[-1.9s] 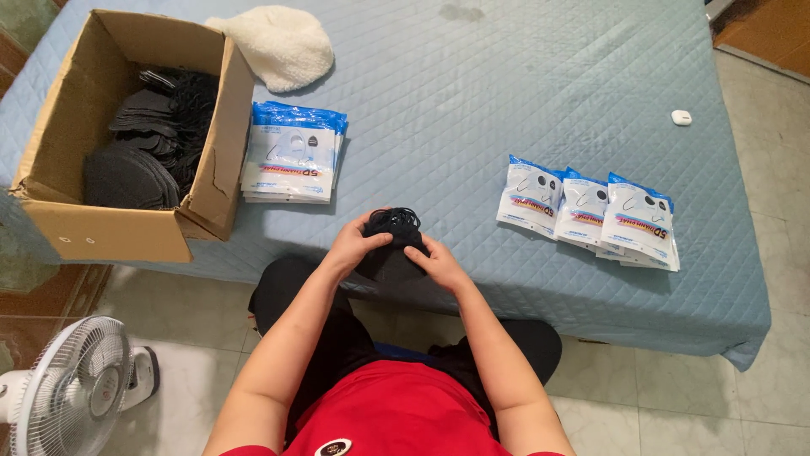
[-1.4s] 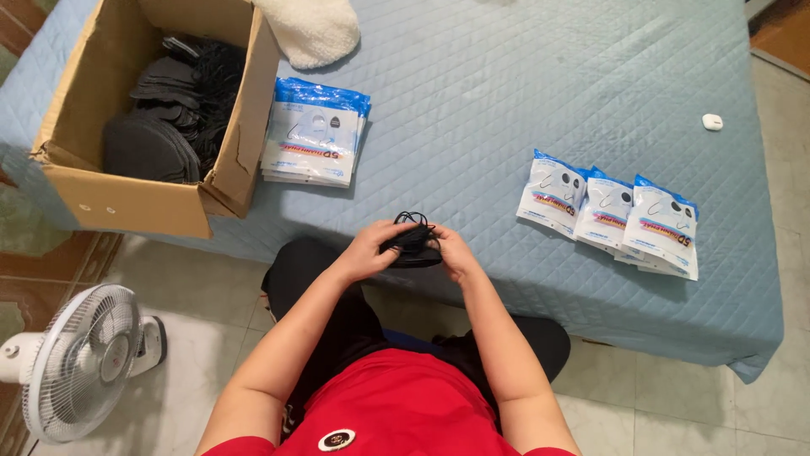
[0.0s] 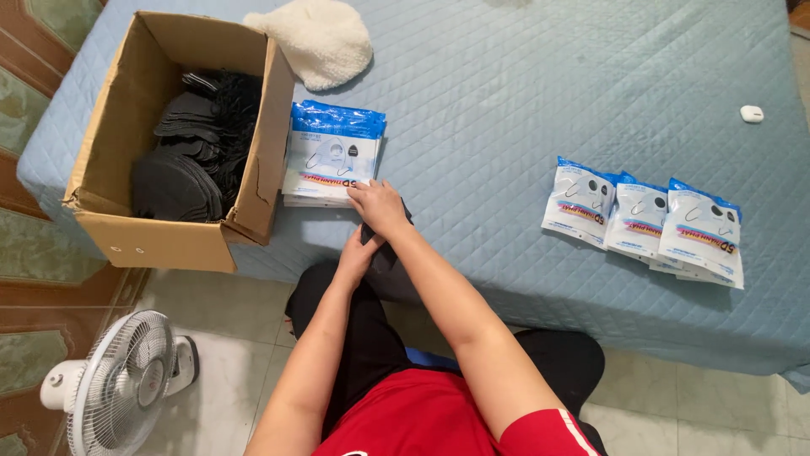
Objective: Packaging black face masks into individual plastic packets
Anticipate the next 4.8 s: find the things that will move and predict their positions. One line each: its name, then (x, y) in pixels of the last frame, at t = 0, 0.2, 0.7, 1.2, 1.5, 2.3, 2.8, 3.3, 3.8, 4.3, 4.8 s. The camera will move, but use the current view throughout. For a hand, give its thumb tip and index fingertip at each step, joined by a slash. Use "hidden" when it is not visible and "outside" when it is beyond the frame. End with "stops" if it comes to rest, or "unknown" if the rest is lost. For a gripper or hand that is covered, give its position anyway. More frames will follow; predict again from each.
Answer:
stack of black face masks: (383, 243) (384, 239) (417, 243) (443, 260) (458, 272) hidden hidden hidden hidden hidden hidden
white and blue plastic packet: (333, 152) (347, 169) (475, 197) (496, 237) (507, 239) (486, 251) (490, 247) (480, 252) (496, 264) (476, 282) (603, 205)
left hand: (387, 230)/(383, 221) (387, 232)/(377, 219) (414, 245)/(408, 232) (445, 261)/(434, 232) (463, 275)/(454, 238) (455, 270)/(452, 244) (460, 274)/(459, 256) (430, 246)/(414, 241) (443, 261)/(428, 260) (434, 239)/(429, 250) (443, 243)/(432, 215)
right hand: (349, 199)/(345, 190) (373, 186)/(371, 184) (480, 225)/(482, 224) (479, 254)/(479, 254) (495, 253)/(495, 257) (458, 279)/(461, 280) (466, 282)/(469, 277) (488, 297)/(490, 283) (498, 274)/(493, 280) (480, 284)/(480, 296) (603, 217)/(593, 221)

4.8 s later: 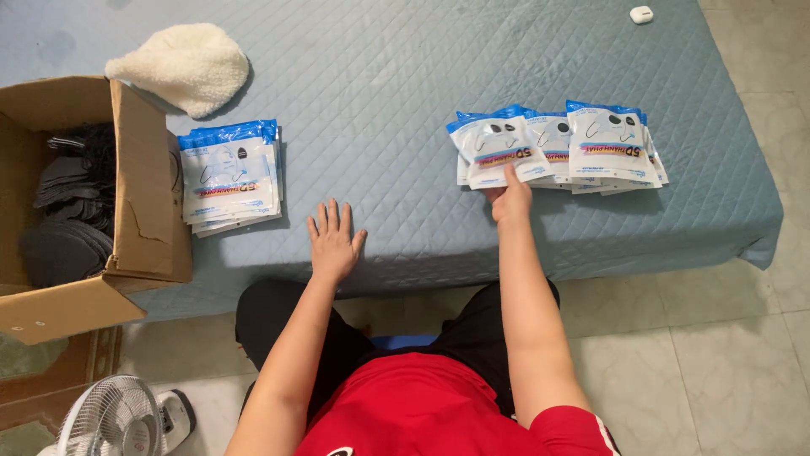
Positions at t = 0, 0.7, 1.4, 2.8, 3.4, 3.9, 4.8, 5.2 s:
stack of black face masks: (65, 252) (65, 252) (65, 252) (52, 255) (213, 237) (385, 219) (420, 221) (423, 221)
left hand: (363, 231)/(346, 207) (367, 232)/(349, 206) (221, 234)/(227, 213) (10, 254)/(32, 234) (203, 248)/(188, 211) (386, 227)/(378, 216) (398, 233)/(377, 207) (395, 229)/(391, 223)
right hand: (509, 159)/(505, 165) (438, 188)/(436, 187) (404, 201)/(403, 194) (403, 197)/(400, 187) (390, 217)/(386, 214) (427, 214)/(389, 227) (431, 212)/(413, 220) (430, 213)/(416, 219)

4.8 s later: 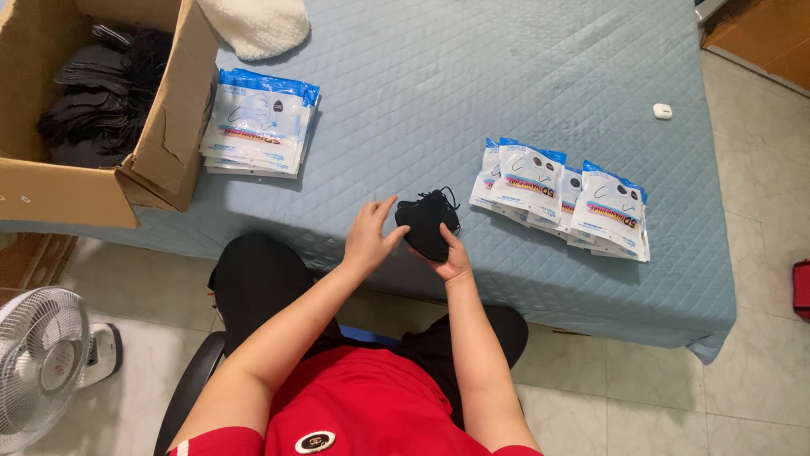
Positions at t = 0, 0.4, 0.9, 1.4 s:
stack of black face masks: (427, 225) (430, 227) (450, 220) (440, 212)
single black face mask: hidden hidden (393, 178) (377, 202)
left hand: (407, 228)/(395, 198) (403, 226)/(401, 219) (365, 183)/(364, 176) (354, 202)/(357, 193)
right hand: (440, 220)/(420, 223) (439, 221)/(424, 222) (459, 221)/(450, 218) (451, 214)/(442, 206)

